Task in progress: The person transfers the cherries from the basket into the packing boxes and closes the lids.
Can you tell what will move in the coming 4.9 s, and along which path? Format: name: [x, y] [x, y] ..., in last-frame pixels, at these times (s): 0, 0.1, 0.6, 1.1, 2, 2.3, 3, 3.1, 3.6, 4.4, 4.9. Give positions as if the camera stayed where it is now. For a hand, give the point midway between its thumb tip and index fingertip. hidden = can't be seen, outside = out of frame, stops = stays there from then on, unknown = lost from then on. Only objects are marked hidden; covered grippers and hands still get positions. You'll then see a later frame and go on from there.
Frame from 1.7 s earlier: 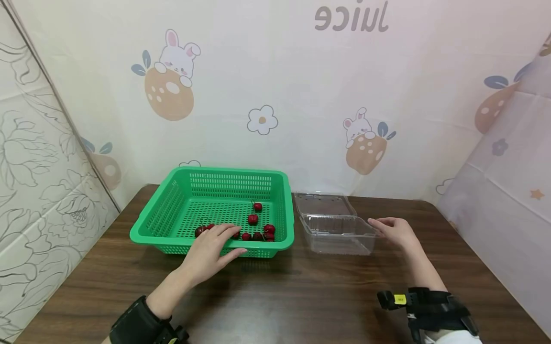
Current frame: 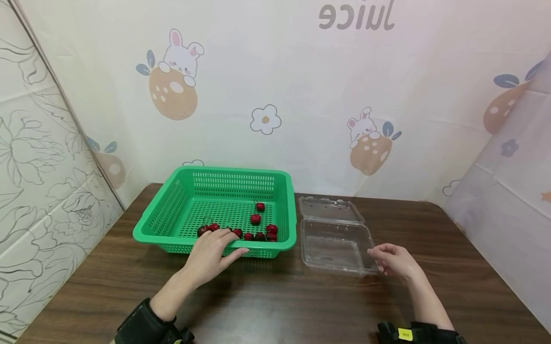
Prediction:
pair of red cherries: [272, 233] [272, 233] [272, 233] [272, 233] [272, 233] [272, 233] [272, 232] [271, 232] [272, 232] [275, 221] [283, 212]
left hand: [251, 249] [251, 248] [254, 251] [263, 235] [272, 231] [273, 232] [271, 228] [271, 228] [270, 228] [274, 216] [281, 211]

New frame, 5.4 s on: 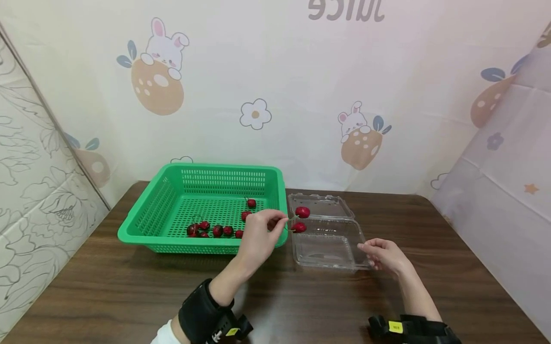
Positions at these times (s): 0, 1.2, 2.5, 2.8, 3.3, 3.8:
pair of red cherries: [300, 220] [328, 248] [330, 256] stops
left hand: [298, 221] [331, 245] [335, 255] [335, 255] [339, 248] [324, 231]

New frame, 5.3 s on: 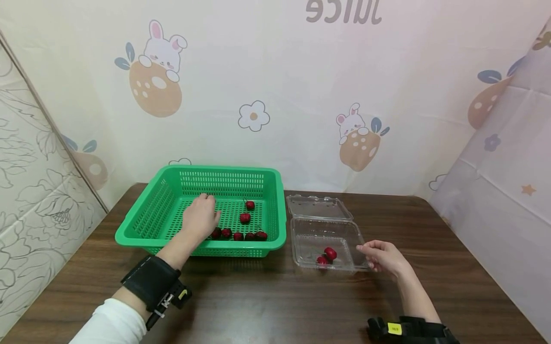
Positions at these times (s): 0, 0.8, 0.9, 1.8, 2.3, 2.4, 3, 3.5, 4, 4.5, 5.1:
pair of red cherries: [199, 229] [199, 229] [199, 229] [200, 229] [199, 230] [199, 230] [200, 225] [208, 220] [221, 216] [242, 215] [277, 222]
left hand: [224, 209] [204, 217] [204, 218] [200, 221] [199, 217] [199, 216] [204, 212] [213, 205] [227, 203] [246, 202] [283, 210]

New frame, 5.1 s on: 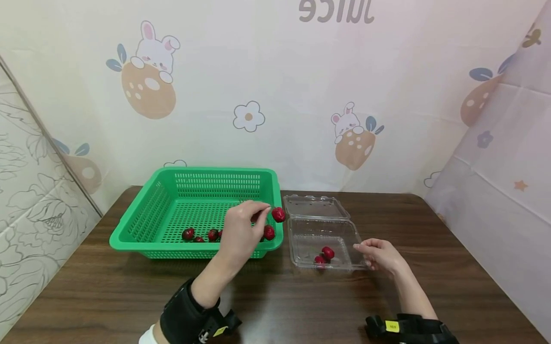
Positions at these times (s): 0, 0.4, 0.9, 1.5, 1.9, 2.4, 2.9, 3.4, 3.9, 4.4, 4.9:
pair of red cherries: [274, 223] [292, 229] [307, 235] [313, 239] [316, 244] hidden hidden hidden hidden [307, 254] [307, 254]
left hand: [279, 210] [299, 216] [317, 224] [321, 231] [324, 240] [322, 241] [324, 242] [325, 242] [324, 235] [301, 212] [271, 205]

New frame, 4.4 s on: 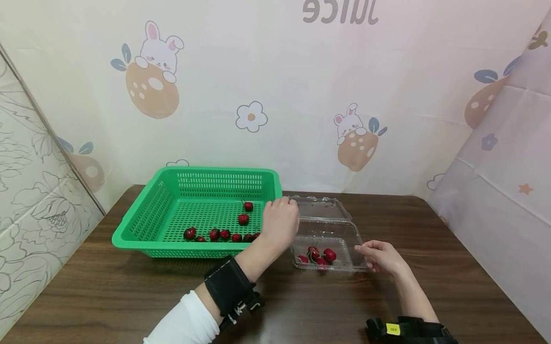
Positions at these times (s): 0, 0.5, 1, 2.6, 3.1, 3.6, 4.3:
pair of red cherries: [195, 236] [195, 236] [195, 236] [197, 239] hidden hidden [207, 217]
left hand: [303, 213] [273, 205] [240, 210] [207, 233] unknown

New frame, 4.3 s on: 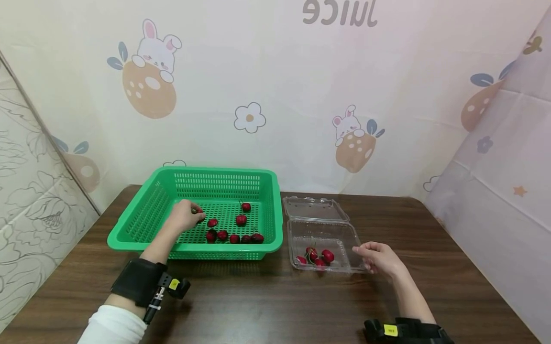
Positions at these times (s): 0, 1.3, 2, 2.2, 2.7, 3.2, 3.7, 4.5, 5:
pair of red cherries: [205, 219] [244, 207] [293, 220] [305, 224] [328, 233] [324, 239] [318, 242] stops
left hand: [210, 215] [249, 202] [299, 215] [311, 219] [336, 231] [331, 236] [324, 244] [323, 248] [327, 243]

